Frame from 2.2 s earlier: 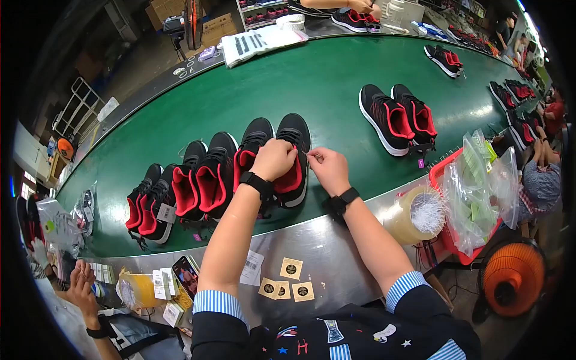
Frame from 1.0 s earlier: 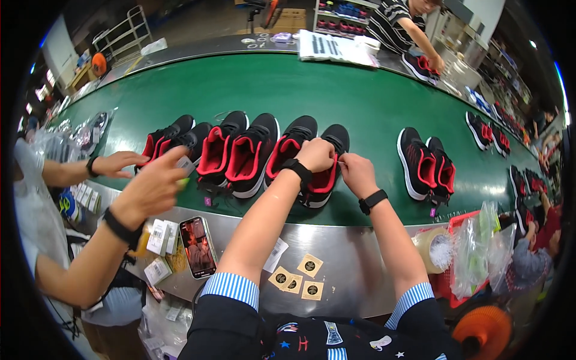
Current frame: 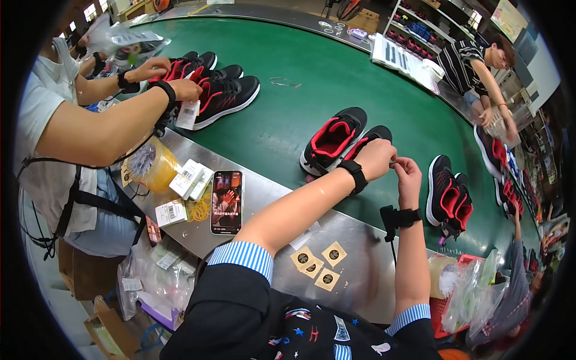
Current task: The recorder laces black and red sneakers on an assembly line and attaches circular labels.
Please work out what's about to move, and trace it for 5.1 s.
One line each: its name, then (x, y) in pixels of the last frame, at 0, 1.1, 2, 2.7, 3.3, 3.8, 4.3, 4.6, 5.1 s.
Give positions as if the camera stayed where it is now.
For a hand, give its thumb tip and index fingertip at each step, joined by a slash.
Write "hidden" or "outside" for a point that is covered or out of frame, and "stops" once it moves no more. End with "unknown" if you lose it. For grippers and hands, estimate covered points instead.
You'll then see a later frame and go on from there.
pair of black and red sneakers: (491, 153) (491, 153) (491, 153) (491, 153) (491, 153) (491, 153) (491, 153) (491, 153) (468, 195)
white barcode tag: (304, 236) (304, 236) (317, 233) (363, 236) (373, 238) (387, 243) (402, 259) (399, 251) (396, 252)
brown tag with black circle: (334, 254) (334, 254) (356, 250) (371, 225) hidden hidden hidden hidden hidden
left hand: (388, 157)/(391, 157) (371, 168)/(377, 162) (312, 225)/(312, 216) (356, 223)/(357, 216) (367, 229)/(364, 223) (377, 231)/(376, 232) (393, 228)/(389, 228) (446, 220)/(458, 197) (457, 227)/(469, 206)
right hand: (396, 163)/(394, 158) (371, 170)/(374, 165) (351, 244)/(353, 237) (385, 228)/(380, 226) (376, 230)/(381, 219) (389, 233)/(390, 220) (397, 235)/(392, 239) (394, 227)/(390, 230) (386, 223)/(379, 224)

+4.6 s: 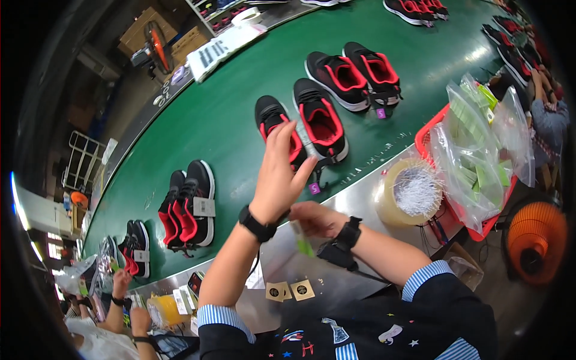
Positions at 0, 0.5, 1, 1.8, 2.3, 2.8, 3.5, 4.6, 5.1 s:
pair of black and red sneakers: (354, 76) (348, 77) (355, 92) (296, 133) (274, 157) (264, 165) stops
white barcode tag: (301, 238) (298, 241) (295, 245) (298, 239) (324, 206) hidden hidden hidden hidden
left hand: (314, 158)/(296, 125) (382, 109)/(370, 79) (386, 128)/(373, 110) (321, 171)/(301, 154) (288, 197)/(274, 180) (286, 158)/(283, 156) (280, 160)/(279, 157) (280, 164)/(279, 156) (269, 175)/(265, 169)
right hand: (289, 213)/(290, 217) (276, 220)/(276, 223) (276, 216)/(278, 221) (283, 221)/(283, 222) (314, 171)/(314, 175) (299, 156)/(302, 155) (296, 147)/(292, 145) (292, 158)/(291, 155) (275, 172)/(275, 169)

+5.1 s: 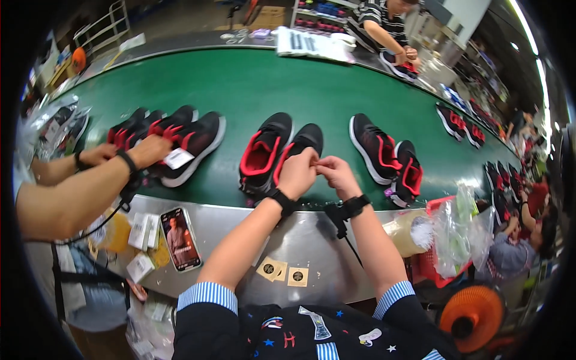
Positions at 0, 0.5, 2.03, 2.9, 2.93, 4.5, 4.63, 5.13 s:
pair of black and red sneakers: (387, 160) (381, 158) (331, 137) stops
white barcode tag: (256, 245) (256, 245) (256, 245) (256, 245) (256, 245) (284, 241) (286, 244) (290, 247)
brown tag with black circle: (268, 268) (268, 268) (268, 268) (268, 268) (268, 268) (300, 246) (303, 250) (321, 221)
left hand: (313, 165)/(313, 159) (291, 261)/(291, 239) (283, 294)/(283, 274) (288, 292)/(285, 268) (287, 292)/(284, 269) (282, 256)/(276, 230) (284, 255)/(277, 228) (286, 243)/(281, 227)
right hand: (316, 167)/(316, 165) (393, 152)/(407, 153) (326, 201)/(320, 203) (330, 202)/(323, 194) (329, 203)/(323, 195) (307, 250)/(310, 233) (311, 249)/(315, 238) (322, 221)/(317, 222)

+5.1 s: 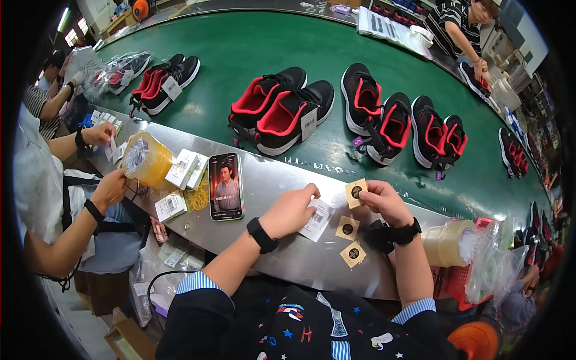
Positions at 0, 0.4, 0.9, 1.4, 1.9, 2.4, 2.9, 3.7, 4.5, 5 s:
pair of black and red sneakers: (438, 133) (438, 133) (438, 133) (438, 133) (438, 133) (434, 132) (424, 129) (403, 138) (371, 129) (371, 129)
white barcode tag: (317, 216) (351, 209) (367, 199) (384, 203) (398, 181) (381, 180) (377, 180) hidden hidden hidden
left hand: (315, 212)/(314, 194) (340, 196)/(338, 191) (355, 189)/(355, 182) (376, 195)/(380, 188) (406, 168)/(404, 168) (419, 150)/(423, 128) (414, 155)/(415, 139) (429, 144)/(427, 133) (411, 140)/(410, 137) (405, 140)/(404, 135)
right hand: (358, 198)/(352, 198) (358, 193)/(353, 194) (383, 189)/(383, 179) (392, 196)/(396, 186) (402, 177)/(398, 181) (387, 163)/(385, 167) (385, 163)/(381, 166) (436, 163)/(433, 164) (423, 149)/(421, 147) (415, 143)/(414, 142)

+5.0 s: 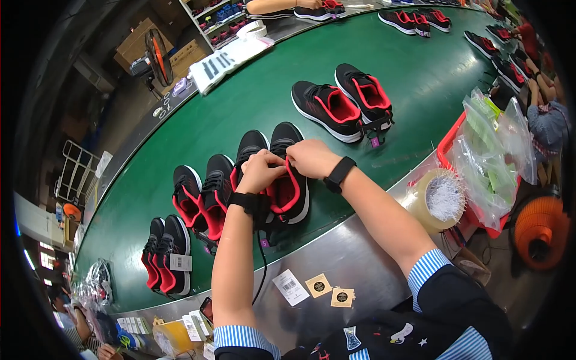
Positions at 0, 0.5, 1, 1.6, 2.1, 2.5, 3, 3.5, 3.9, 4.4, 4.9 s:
white barcode tag: hidden (297, 173) hidden hidden (273, 190) stops
white barcode tag: (291, 287) (291, 287) (291, 287) (291, 287) (301, 283) (291, 260) (316, 260) (388, 254) hidden hidden hidden
brown tag with black circle: (318, 285) (318, 285) (318, 285) (318, 285) (318, 285) (324, 268) (317, 237) hidden hidden hidden hidden
left hand: (284, 170)/(281, 165) (259, 155)/(261, 160) (280, 163)/(282, 159) (276, 173)/(273, 166) (304, 288)/(295, 262) (299, 276)/(282, 250) (302, 257)/(303, 241) (377, 251)/(375, 245) (455, 219)/(456, 217) (457, 213)/(457, 208) (434, 221)/(435, 217)
right hand: (294, 163)/(295, 161) (304, 160)/(303, 159) (293, 159)/(291, 156) (285, 168)/(285, 166) (329, 272)/(312, 255) (327, 264)/(313, 239) (323, 243)/(322, 238) (450, 163)/(446, 158) (443, 137)/(438, 138) (453, 146)/(442, 144) (477, 161)/(463, 153)

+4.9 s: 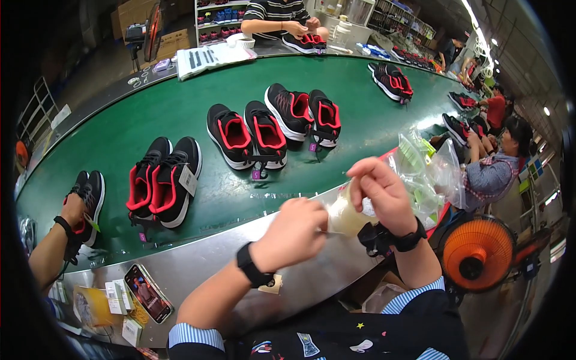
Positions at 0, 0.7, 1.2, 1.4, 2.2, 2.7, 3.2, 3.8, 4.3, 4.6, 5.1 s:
pair of black and red sneakers: (302, 114) (302, 114) (302, 114) (302, 114) (321, 120) (293, 135) (286, 149) (268, 154) stops
white barcode tag: hidden (302, 213) (301, 214) (304, 219) (286, 225) (304, 220) hidden hidden hidden hidden hidden
thin plastic tag fastener: (331, 233) (304, 201) (307, 194) (303, 192) (279, 197) (296, 196) (307, 150) (294, 153) hidden hidden hidden
left hand: (321, 234)/(322, 230) (297, 211)/(296, 203) (300, 197)/(300, 198) (298, 193)/(298, 196) (312, 127)/(317, 117) (300, 160)/(287, 149) (282, 153)/(281, 142) (282, 152)/(284, 149) (280, 158)/(279, 154) (277, 158)/(275, 156) (273, 160)/(271, 157)
right hand: (361, 180)/(346, 170) (314, 208)/(304, 183) (309, 202)/(302, 186) (306, 195)/(300, 197) (283, 203)/(279, 207) (296, 197)/(295, 201) (311, 153)/(311, 155) (300, 153)/(301, 155) (289, 154)/(290, 156) stops

